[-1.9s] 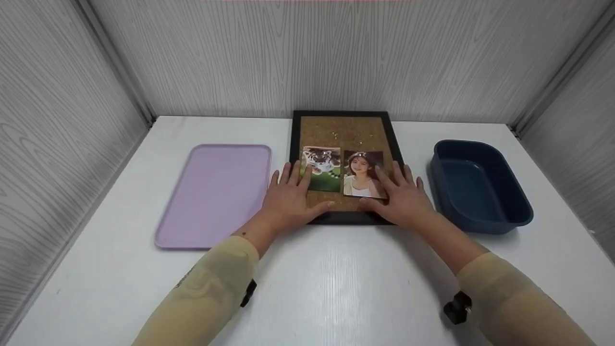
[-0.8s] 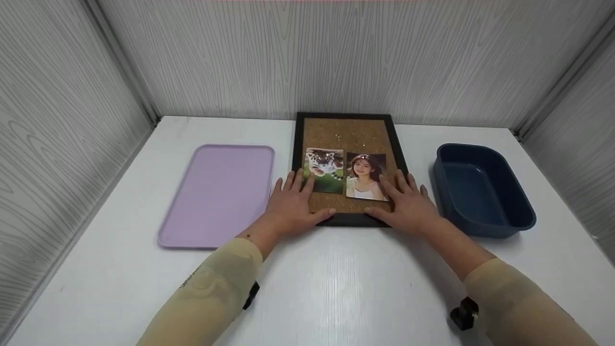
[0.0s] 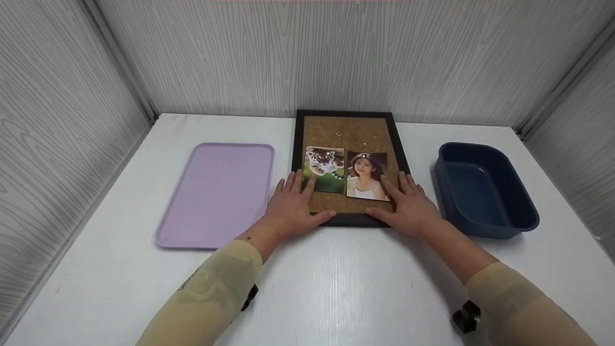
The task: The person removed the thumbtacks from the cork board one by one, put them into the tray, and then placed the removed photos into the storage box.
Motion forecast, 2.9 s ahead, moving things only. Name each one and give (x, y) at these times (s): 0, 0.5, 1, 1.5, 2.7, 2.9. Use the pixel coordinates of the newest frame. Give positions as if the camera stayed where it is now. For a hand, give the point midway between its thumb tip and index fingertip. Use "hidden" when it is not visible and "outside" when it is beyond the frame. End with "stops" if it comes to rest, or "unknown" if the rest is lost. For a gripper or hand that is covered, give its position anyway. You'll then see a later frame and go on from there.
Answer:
black-framed cork board: (349, 164) (349, 164) (349, 164) (349, 168) (347, 179) (348, 178)

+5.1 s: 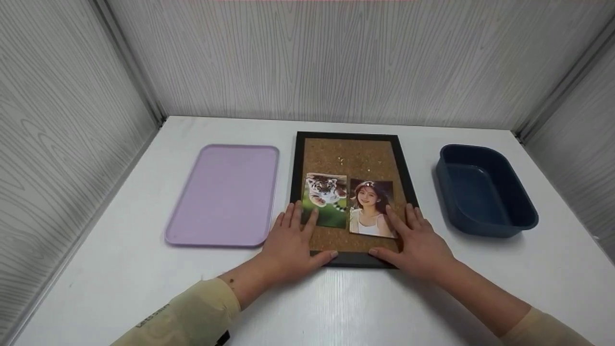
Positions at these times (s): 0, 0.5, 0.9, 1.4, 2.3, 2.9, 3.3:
right hand: (375, 222) (371, 217) (360, 218) (342, 227) (340, 232) stops

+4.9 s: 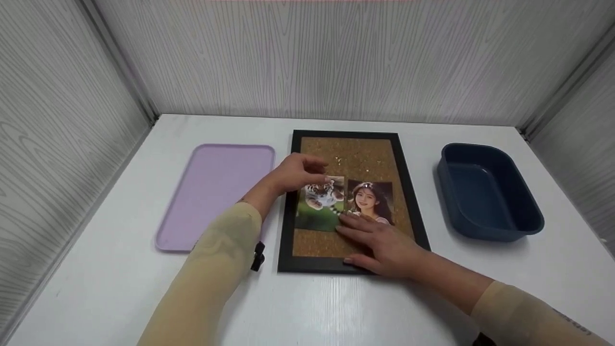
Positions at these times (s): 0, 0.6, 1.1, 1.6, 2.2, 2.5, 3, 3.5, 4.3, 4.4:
left hand: (323, 167) (324, 168) (326, 171) (325, 175) (326, 178) stops

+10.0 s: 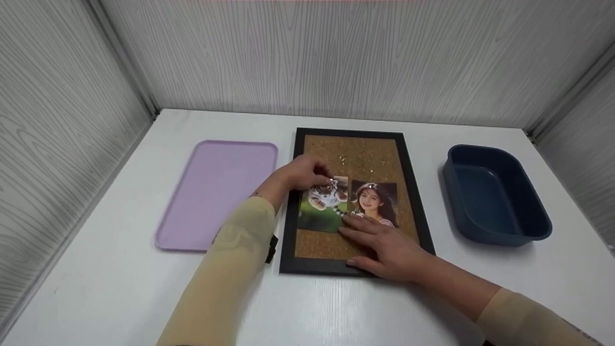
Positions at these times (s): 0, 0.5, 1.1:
left hand: (328, 176) (329, 172) (325, 164)

